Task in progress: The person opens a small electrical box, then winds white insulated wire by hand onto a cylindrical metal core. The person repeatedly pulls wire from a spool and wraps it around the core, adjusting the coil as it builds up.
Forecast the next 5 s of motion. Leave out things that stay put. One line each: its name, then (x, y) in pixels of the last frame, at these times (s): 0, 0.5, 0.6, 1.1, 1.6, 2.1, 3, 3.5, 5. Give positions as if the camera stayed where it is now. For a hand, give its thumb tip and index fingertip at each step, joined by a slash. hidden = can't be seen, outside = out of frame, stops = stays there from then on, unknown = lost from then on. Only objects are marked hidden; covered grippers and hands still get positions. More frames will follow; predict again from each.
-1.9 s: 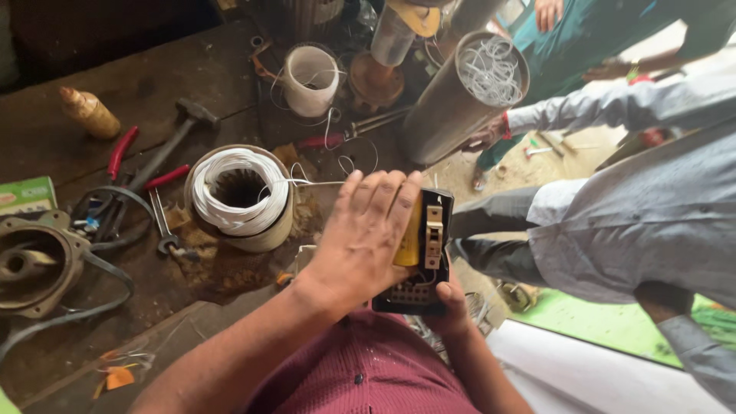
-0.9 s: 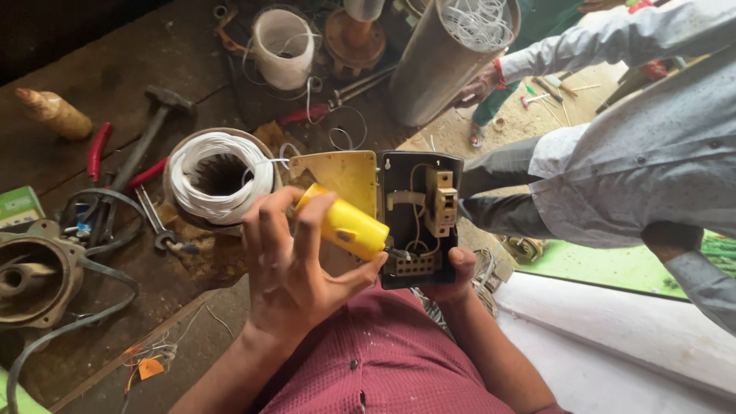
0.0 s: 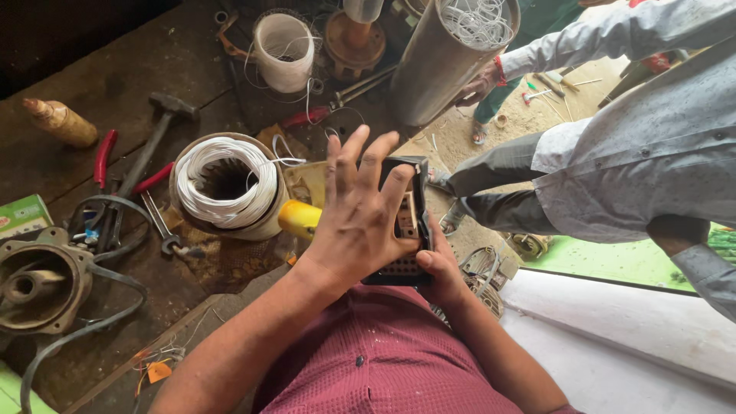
black electrical box with cream lid: (405, 224) (406, 226) (408, 228) (415, 214) (453, 184) (473, 130) (494, 110) (496, 115) (496, 126)
yellow cylindrical capacitor: (301, 220) (298, 226) (300, 230) (312, 208) (394, 176) (454, 109) (476, 102) hidden hidden
left hand: (416, 231)/(408, 170) (413, 236)/(407, 172) (415, 232)/(410, 171) (423, 225)/(418, 154) (370, 166)/(329, 125) (448, 157)/(458, 97) (498, 147)/(493, 67) (511, 167)/(534, 114) (532, 163)/(468, 100)
right hand: (423, 255)/(409, 204) (424, 254)/(402, 204) (425, 251)/(400, 202) (438, 239)/(409, 194) (493, 215)/(457, 183) (483, 164)/(465, 129) (497, 153)/(478, 121) (530, 149)/(472, 134) (519, 151)/(490, 130)

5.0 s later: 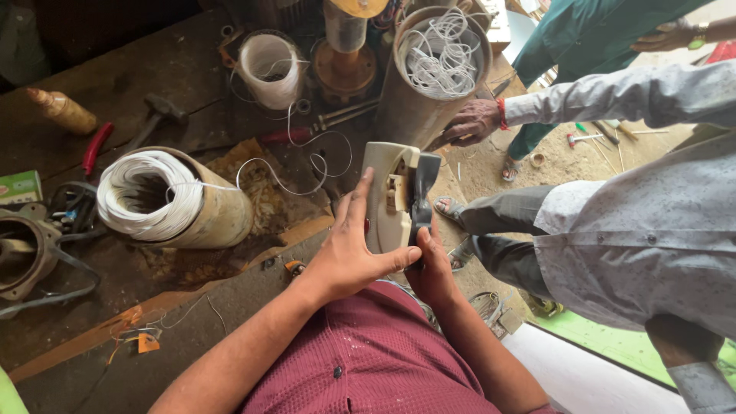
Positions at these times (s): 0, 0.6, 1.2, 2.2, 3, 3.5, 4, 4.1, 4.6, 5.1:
black electrical box with cream lid: (399, 200) (415, 206) (413, 194) (408, 177) (386, 151) (156, 26) (127, 57) (117, 75) stops
yellow cylindrical capacitor: hidden (414, 184) (414, 176) (412, 158) hidden hidden hidden hidden hidden hidden
loose white insulated wire strand: (253, 162) (253, 162) (253, 162) (253, 162) (253, 162) (253, 162) (253, 162) (253, 162) (267, 197) (282, 232)
left hand: (412, 257)/(362, 169) (367, 258)/(365, 176) (354, 248)/(354, 166) (343, 243)/(345, 149) (359, 216)/(319, 142) (151, 288)/(155, 266) (82, 265)/(82, 257) (55, 258)/(55, 251) (41, 241)/(48, 230) (60, 257)/(66, 250)
right hand: (425, 233)/(414, 199) (466, 209)/(422, 193) (448, 215)/(429, 186) (453, 205)/(445, 166) (405, 209)/(410, 158) (157, 25)/(178, 16) (141, 69)/(163, 58) (128, 72)/(132, 50) (128, 170)/(138, 175) (141, 171)/(150, 175)

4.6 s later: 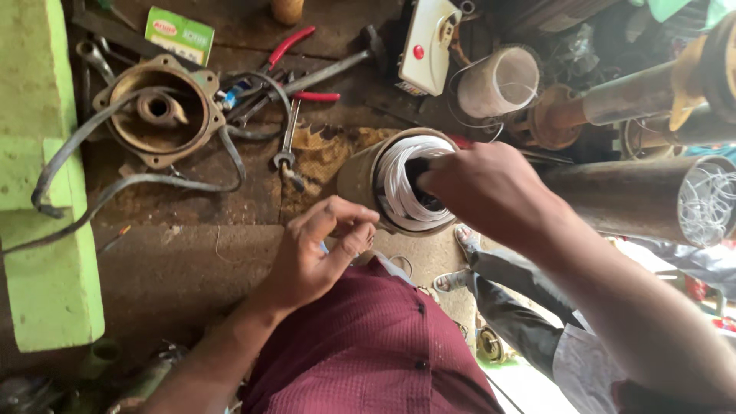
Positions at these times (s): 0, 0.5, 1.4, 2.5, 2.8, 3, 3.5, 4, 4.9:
loose white insulated wire strand: (435, 219) (389, 232) (407, 221) (423, 203) (383, 230) (384, 232) (389, 234) (394, 240) (455, 267)
left hand: (366, 229)/(372, 219) (358, 245)/(362, 239) (394, 224)/(395, 208) (350, 227)/(351, 215) (365, 235)/(367, 223) (367, 240)/(367, 229) (381, 253)/(377, 240) (390, 277)/(392, 283) (466, 270)/(459, 248)
right hand: (443, 186)/(443, 193) (438, 185)/(444, 193) (474, 178)/(483, 173) (444, 200)/(431, 190) (435, 185)/(430, 189) (432, 187)/(435, 193) (430, 189)/(437, 194) (499, 256)/(523, 257) outside

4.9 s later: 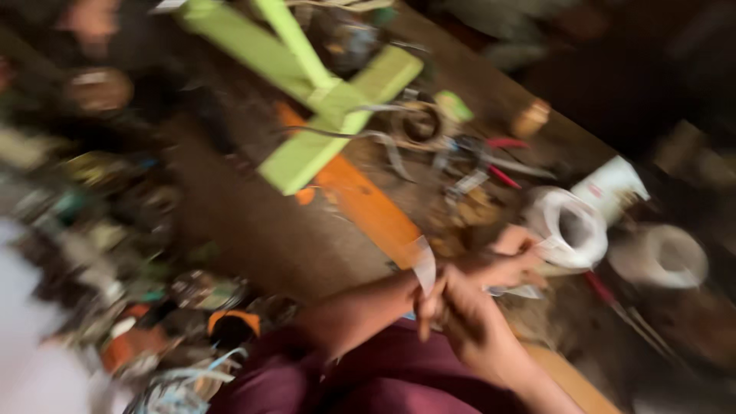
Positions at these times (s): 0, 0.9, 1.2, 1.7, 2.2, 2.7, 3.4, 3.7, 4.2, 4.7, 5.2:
loose white insulated wire strand: (523, 287) (535, 251) (538, 230) (533, 212) (537, 206) (530, 207) (521, 223) (522, 220) (519, 219) (519, 208) (521, 220)
left hand: (540, 248)/(542, 247) (519, 224)/(517, 223) (519, 216)/(520, 210) (506, 228)/(515, 221) (514, 205)/(527, 199) (499, 220)/(514, 213) (502, 216)/(517, 212) (511, 222)/(523, 210) (510, 218)/(521, 208) (508, 202)/(506, 200) (510, 203)/(506, 205)
right hand: (432, 311)/(428, 308) (639, 252)/(642, 241) (619, 216)/(621, 198) (586, 206)/(594, 183) (569, 216)/(571, 197) (576, 203)/(578, 190) (557, 228)/(557, 237) (555, 230)/(558, 238) (557, 232)/(556, 241) (561, 209)/(561, 210) (554, 223)/(551, 232)

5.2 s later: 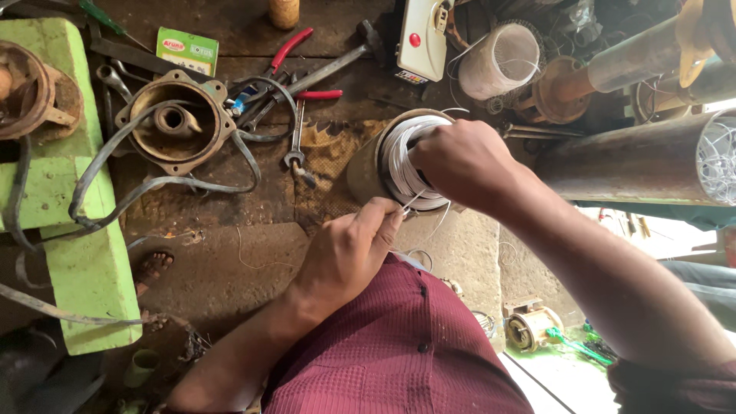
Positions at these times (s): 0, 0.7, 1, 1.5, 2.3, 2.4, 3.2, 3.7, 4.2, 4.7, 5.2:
loose white insulated wire strand: (412, 201) (401, 196) (412, 187) (428, 174) (485, 221) (476, 234) (443, 279) (469, 244) (470, 223) (493, 278) (488, 265)
left hand: (397, 216)/(391, 211) (424, 216)/(416, 203) (428, 210)/(421, 196) (429, 199)/(420, 195) (477, 197)/(434, 202) (483, 184)/(438, 198) (485, 100)/(480, 103) (432, 224)/(441, 209) (434, 207)/(447, 204) (503, 287)/(498, 296) (519, 317)/(508, 300)
right hand: (436, 163)/(439, 172) (437, 171)/(440, 178) (429, 168)/(433, 170) (449, 241)/(442, 217) (470, 335)/(468, 337) (467, 343)/(472, 341) (450, 365)/(442, 362) (472, 274)/(484, 235) (463, 233)/(465, 208) (569, 304)/(542, 319) (500, 291)/(475, 269)

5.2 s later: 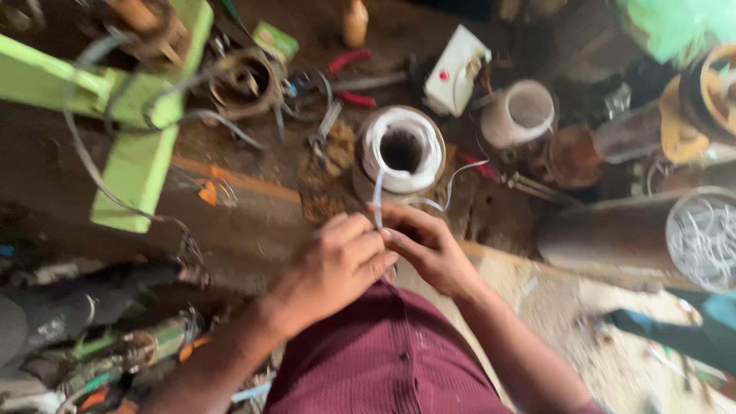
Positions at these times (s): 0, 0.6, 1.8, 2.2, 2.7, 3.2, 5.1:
loose white insulated wire strand: (378, 207) (388, 179) (433, 186) (430, 187) (436, 190) hidden hidden
round metal pump housing: (245, 83) (245, 83) (245, 83) (240, 70) (241, 89) (239, 89) (208, 76)
flat grey cable: (201, 115) (201, 115) (201, 115) (186, 120) (188, 137) (176, 137) (134, 124)
left hand: (389, 261)/(385, 243) (368, 194)/(361, 170) (238, 82)/(231, 87) (235, 72)/(225, 64) (233, 97)/(222, 90) (226, 86)/(209, 77) (35, 80)/(28, 74)
right hand: (385, 238)/(372, 214) (415, 196)/(401, 194) (461, 161)/(451, 169) (455, 144)/(451, 157) (462, 153)/(454, 160) (464, 151)/(467, 157) unknown

